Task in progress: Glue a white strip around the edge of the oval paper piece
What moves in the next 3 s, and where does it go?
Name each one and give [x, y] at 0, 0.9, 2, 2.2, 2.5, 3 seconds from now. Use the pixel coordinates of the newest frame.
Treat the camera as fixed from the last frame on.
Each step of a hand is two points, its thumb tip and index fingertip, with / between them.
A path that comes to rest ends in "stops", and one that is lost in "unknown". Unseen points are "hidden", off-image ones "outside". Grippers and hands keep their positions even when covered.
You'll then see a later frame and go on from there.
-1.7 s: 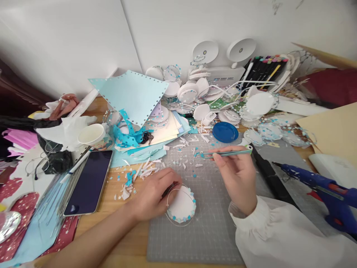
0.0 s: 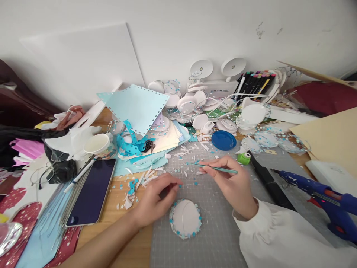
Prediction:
teal tweezers: [219, 169] [209, 181] [206, 180] stops
left hand: [177, 186]/[183, 185] [179, 184]/[180, 181] [180, 181]/[181, 185] [179, 181]/[180, 182] [180, 184]/[179, 186] [176, 177]/[175, 184]
right hand: [206, 167]/[212, 170] [200, 184]/[207, 184] [201, 181]/[208, 182] [203, 178]/[209, 179] [200, 180]/[207, 181] [203, 178]/[210, 180]

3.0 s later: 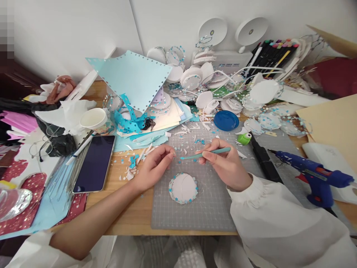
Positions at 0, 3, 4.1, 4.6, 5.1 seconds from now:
teal tweezers: [206, 154] [163, 185] [162, 190] stops
blue hot glue gun: [315, 173] hidden [224, 159] stops
tiny blue paper dot: [182, 159] [176, 154] [179, 164] stops
left hand: [175, 152]/[174, 159] [174, 169]/[169, 180] [178, 173]/[160, 178] stops

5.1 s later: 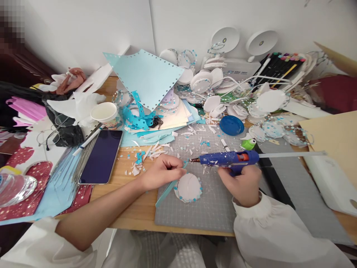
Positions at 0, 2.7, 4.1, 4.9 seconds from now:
teal tweezers: [170, 187] [172, 183] [231, 147] [212, 154]
blue hot glue gun: [233, 159] [316, 175] stops
tiny blue paper dot: [187, 162] [184, 154] [203, 154] [199, 172]
left hand: [187, 172]/[167, 174] [185, 162]/[183, 176] [190, 170]/[192, 169] [185, 170]/[189, 171]
right hand: [224, 165]/[233, 178] [266, 227]/[254, 207] [221, 149]/[224, 148] [208, 153]/[210, 155]

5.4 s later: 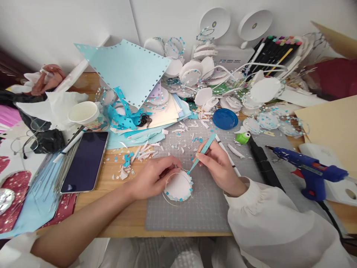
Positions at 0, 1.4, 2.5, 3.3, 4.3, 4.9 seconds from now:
teal tweezers: [202, 153] [202, 154] [218, 148] [200, 148] [202, 158] [202, 162]
white oval paper piece with wire and blue dots: [178, 186] [179, 187] [175, 194] stops
left hand: [174, 172]/[180, 172] [177, 172]/[180, 172] [177, 171]/[181, 174] [165, 159]/[174, 166] [172, 160]/[176, 161] [172, 160]/[173, 165]
right hand: [197, 153]/[199, 155] [197, 153]/[199, 155] [204, 145]/[210, 146] [192, 148]/[193, 149] [194, 159]/[199, 159] [193, 163]/[198, 162]

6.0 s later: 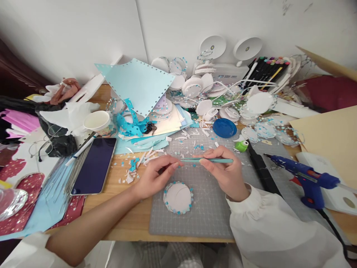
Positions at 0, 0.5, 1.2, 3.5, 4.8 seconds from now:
teal tweezers: [208, 160] [206, 162] [209, 159] [159, 187] [162, 190]
blue hot glue gun: [308, 176] [308, 176] [308, 176] hidden [223, 158]
left hand: [179, 164]/[183, 167] [182, 169]/[182, 175] [182, 171]/[182, 177] [176, 165]/[166, 184] [180, 172]/[169, 190]

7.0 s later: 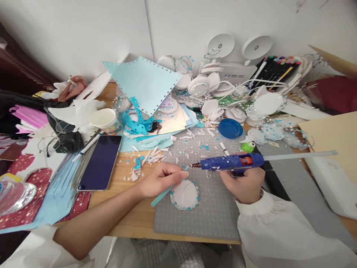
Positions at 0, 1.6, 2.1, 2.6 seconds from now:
blue hot glue gun: [236, 162] [334, 193] stops
tiny blue paper dot: [187, 167] [184, 164] [184, 165] [183, 159]
left hand: [188, 173]/[173, 190] [184, 165]/[170, 182] [185, 166]/[170, 183] [184, 163]/[173, 181]

